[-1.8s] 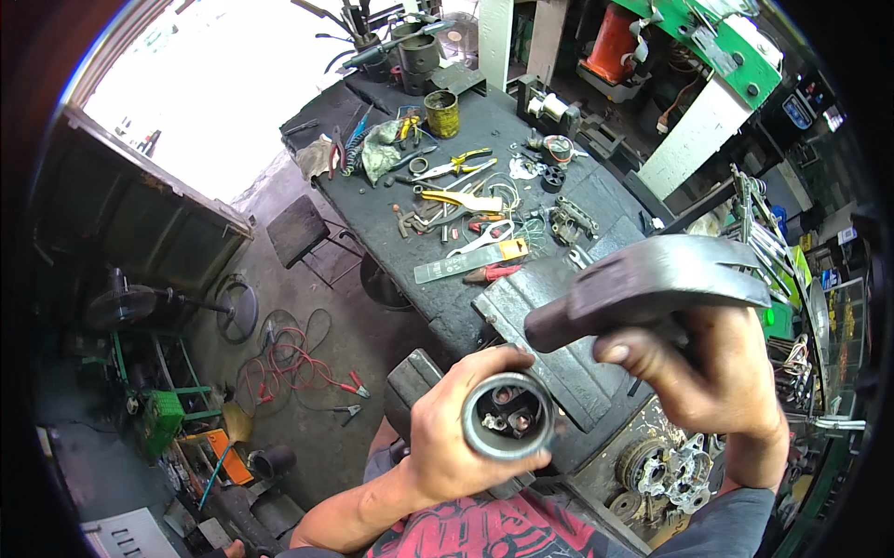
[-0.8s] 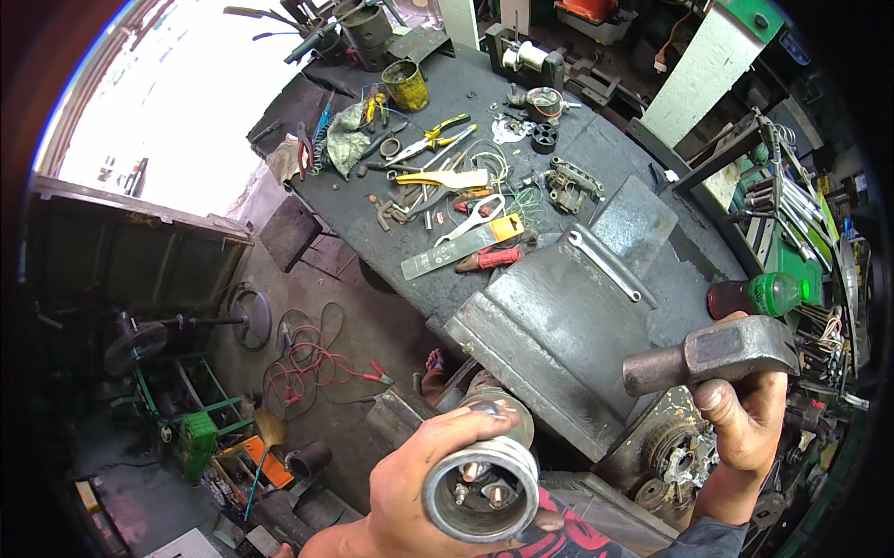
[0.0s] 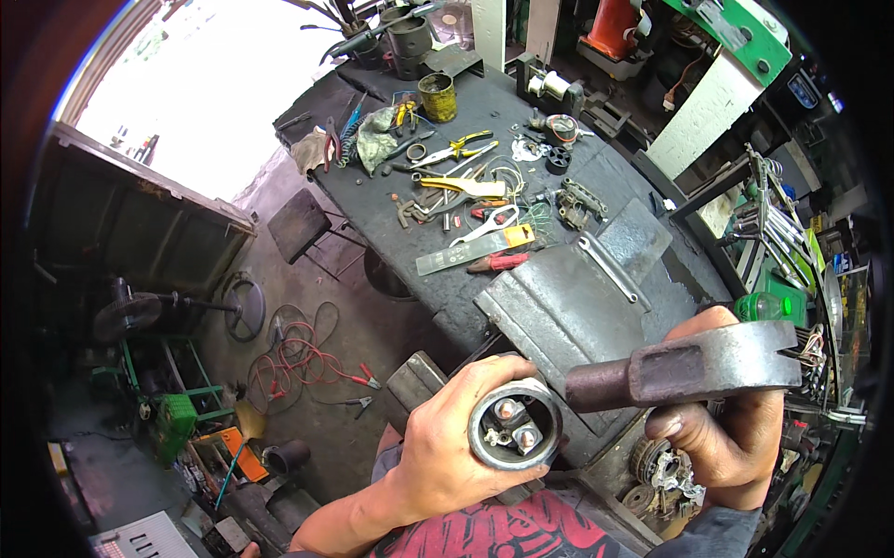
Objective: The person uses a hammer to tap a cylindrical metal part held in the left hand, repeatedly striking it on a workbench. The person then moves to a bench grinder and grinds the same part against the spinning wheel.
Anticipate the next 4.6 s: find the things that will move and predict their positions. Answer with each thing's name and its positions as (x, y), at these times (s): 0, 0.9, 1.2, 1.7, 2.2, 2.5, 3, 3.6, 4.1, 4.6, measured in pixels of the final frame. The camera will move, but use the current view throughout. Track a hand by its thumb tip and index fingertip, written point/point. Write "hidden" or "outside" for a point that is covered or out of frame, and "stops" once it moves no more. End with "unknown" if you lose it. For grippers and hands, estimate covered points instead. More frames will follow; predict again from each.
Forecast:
claw hammer: (696, 367) (699, 348) (705, 348) (695, 344) (709, 330) (652, 335) (681, 319) (722, 403) (694, 461) outside
hollow ribbed steel pulley: (515, 425) (494, 464) (452, 443) (492, 438) (504, 421) (514, 416) (511, 417) (318, 344) (390, 317) (393, 288)
left hand: (543, 459)/(523, 365) (560, 487)/(514, 373) (539, 488)/(436, 356) (556, 472)/(494, 372) (541, 453)/(503, 365) (546, 448)/(511, 364) (551, 445)/(515, 363) (364, 384)/(299, 278) (404, 377)/(377, 257) (345, 294)/(444, 244)
right hand: (618, 489)/(655, 368) (642, 424)/(667, 336) (665, 392)/(677, 334) (659, 385)/(666, 343) (623, 449)/(658, 322) (593, 410)/(597, 338) (615, 412)/(632, 335) (712, 427)/(707, 399) (692, 477)/(698, 454) outside

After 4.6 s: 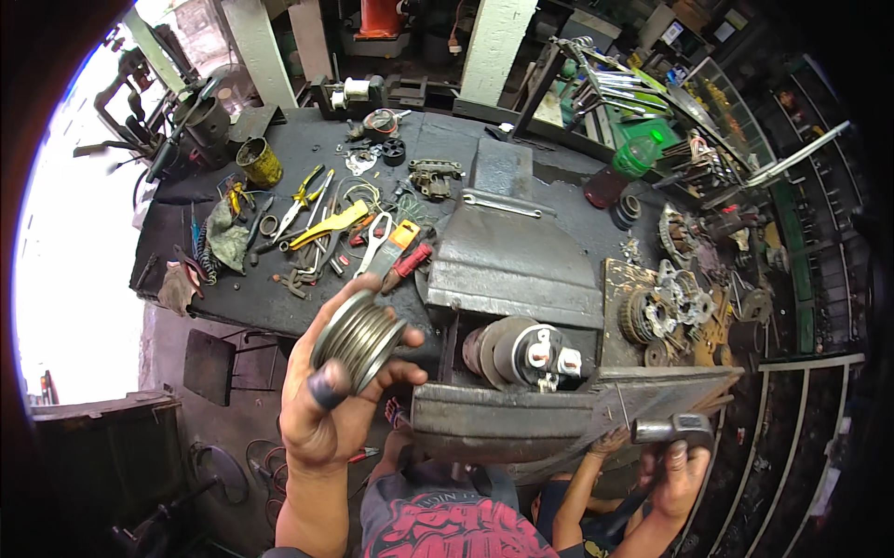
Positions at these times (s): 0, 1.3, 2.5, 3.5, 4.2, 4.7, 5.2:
claw hammer: (676, 432) (622, 451) (603, 463) (602, 451) stops
hollow ribbed steel pulley: (359, 342) (514, 291) (557, 383) (536, 396) stops
left hand: (331, 376)/(367, 276) (540, 341)/(495, 214) (543, 424)/(574, 308) (527, 441)/(555, 326) (546, 444)/(557, 331) (548, 438)/(557, 327) (541, 432)/(553, 326)
right hand: (681, 444)/(661, 437) (623, 457)/(594, 468) (594, 478)/(579, 464) (589, 462)/(575, 454) stops

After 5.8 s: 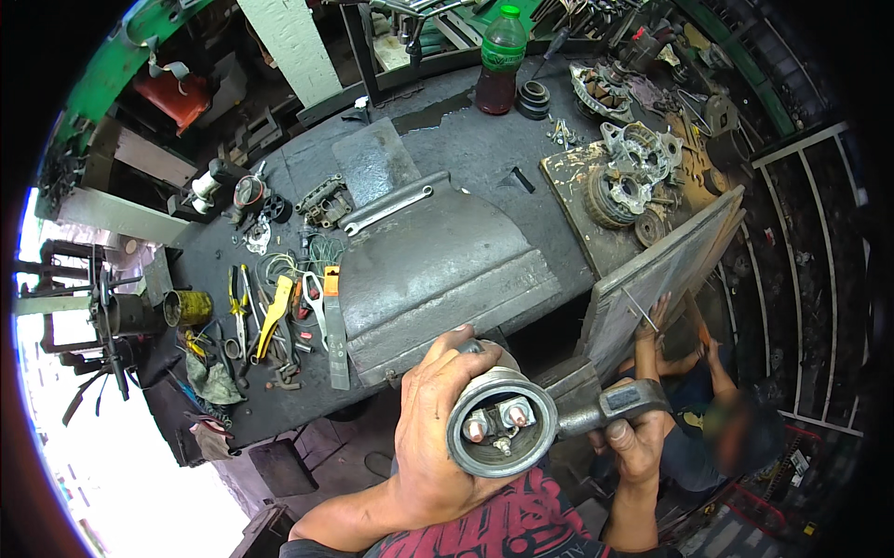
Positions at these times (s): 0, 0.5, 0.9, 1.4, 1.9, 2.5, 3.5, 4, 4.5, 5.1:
claw hammer: (624, 403) (620, 402) (619, 400) (616, 399) (621, 392) (402, 480) (259, 289) (262, 316) stops
hollow ribbed steel pulley: (501, 421) (499, 420) (506, 413) (257, 361) (312, 313) (304, 333) stops
cylindrical starter solenoid with ribbed base: (499, 418) (499, 418) (499, 418) (499, 418) (499, 418) (499, 418) (499, 418) (499, 418) (499, 411) (510, 366)
steel vise handle: hidden hidden hidden hidden hidden hidden outside (497, 457) (531, 465) hidden
left hand: (542, 439)/(488, 353) (540, 434)/(487, 348) (547, 436)/(491, 348) (297, 361)/(254, 318) (325, 329)/(287, 308) (301, 365)/(282, 340) (268, 324)/(253, 297) (447, 435)/(498, 344) (447, 415)/(500, 341) (480, 387)/(518, 330)
right hand: (620, 431)/(603, 404) (617, 430)/(600, 404) (619, 426)/(603, 401) (616, 420)/(595, 401) (626, 401)/(603, 400) (368, 516)/(376, 474) (516, 463)/(523, 453) (420, 421)/(419, 415) (485, 381)/(487, 369) (513, 390)/(518, 381)

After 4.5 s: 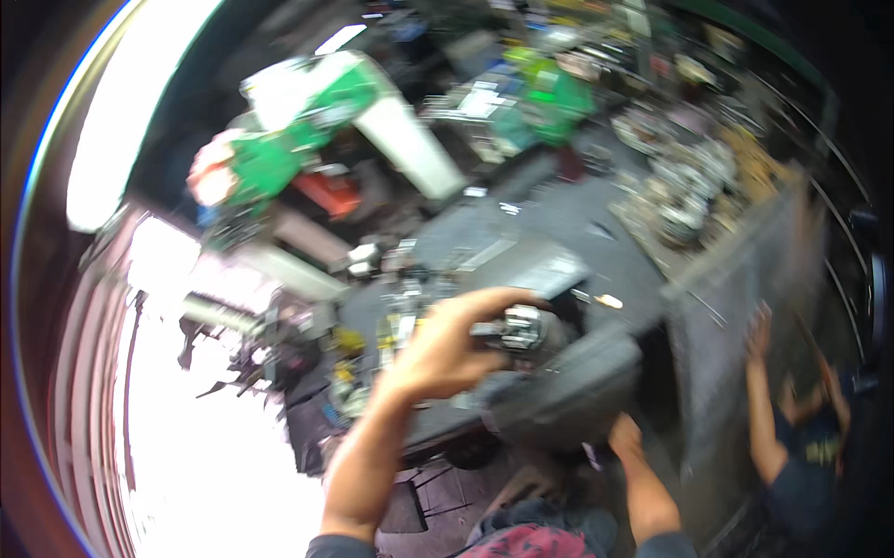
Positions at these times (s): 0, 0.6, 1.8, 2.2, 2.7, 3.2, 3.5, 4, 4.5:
cylindrical starter solenoid with ribbed base: (522, 332) (549, 305) (525, 336) (449, 392) (444, 538) outside outside outside outside
steel vise handle: (598, 452) hidden (591, 470) (555, 517) hidden hidden hidden hidden hidden
left hand: (504, 360)/(534, 300) (534, 347)/(554, 299) (511, 355)/(533, 303) (461, 430)/(437, 321) (442, 547)/(454, 480) outside/(332, 549) outside outside outside
right hand: (600, 428)/(605, 417) (621, 428)/(628, 420) (572, 469)/(572, 465) (643, 478)/(651, 464) (494, 518)/(457, 511) (335, 538)/(322, 535) outside outside outside

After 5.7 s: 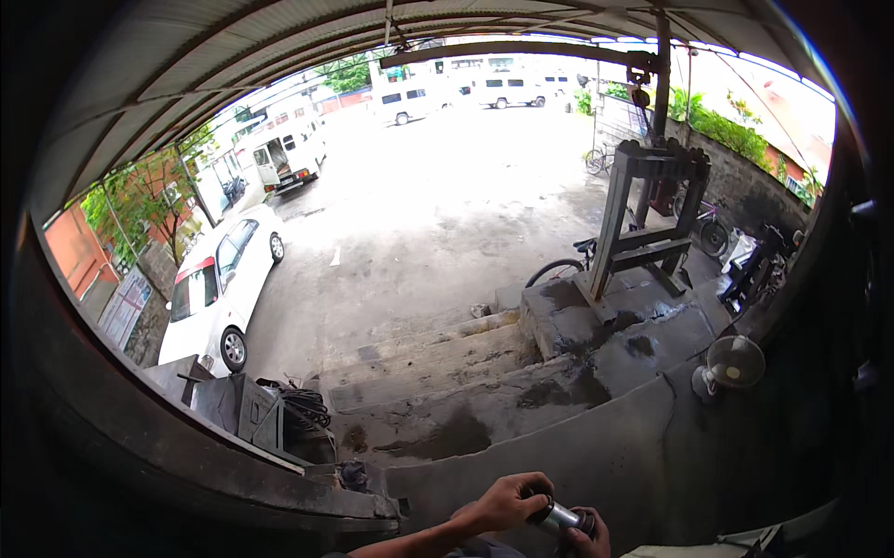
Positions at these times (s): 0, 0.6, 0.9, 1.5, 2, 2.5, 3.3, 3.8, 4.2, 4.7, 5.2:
cylindrical starter solenoid with ribbed base: (562, 519) (698, 300) (712, 279) (697, 270) (698, 248) (723, 240) (763, 238) (778, 243) (781, 248) (782, 255) (782, 257)
left hand: (545, 498)/(551, 493) (688, 299)/(693, 284) (705, 281)/(709, 268) (687, 268)/(693, 262) (694, 242)/(696, 243) (719, 233)/(719, 236) (756, 232)/(756, 238) (764, 246)/(764, 250) (762, 255)/(763, 260) (759, 253)/(759, 258) (771, 249)/(771, 255)
right hand: (570, 526)/(570, 508) (703, 309)/(698, 304) (716, 283)/(709, 280) (696, 272)/(697, 270) (697, 251)/(699, 253) (722, 237)/(724, 245) (762, 235)/(765, 242) (777, 241)/(779, 246) (780, 246)/(782, 252) (782, 253)/(783, 258) (782, 255)/(783, 261)

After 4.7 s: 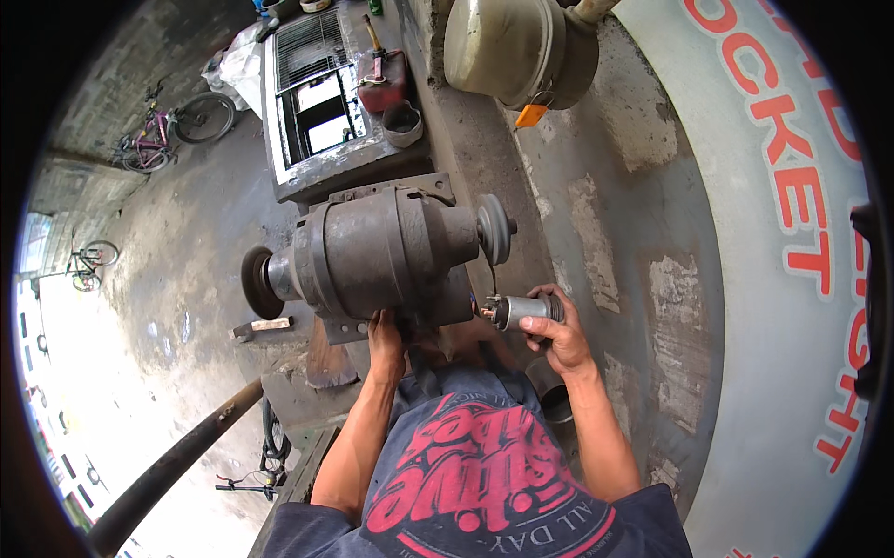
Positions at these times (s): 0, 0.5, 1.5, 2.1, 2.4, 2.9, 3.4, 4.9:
cylindrical starter solenoid with ribbed base: (522, 311) (521, 296) (527, 285) (526, 282) stops
left hand: (392, 309)/(404, 306) (440, 320)/(458, 315) (477, 282)/(486, 279) stops
right hand: (526, 324)/(532, 297) (524, 305)/(531, 282) (528, 291)/(534, 268) (528, 289)/(532, 264) stops

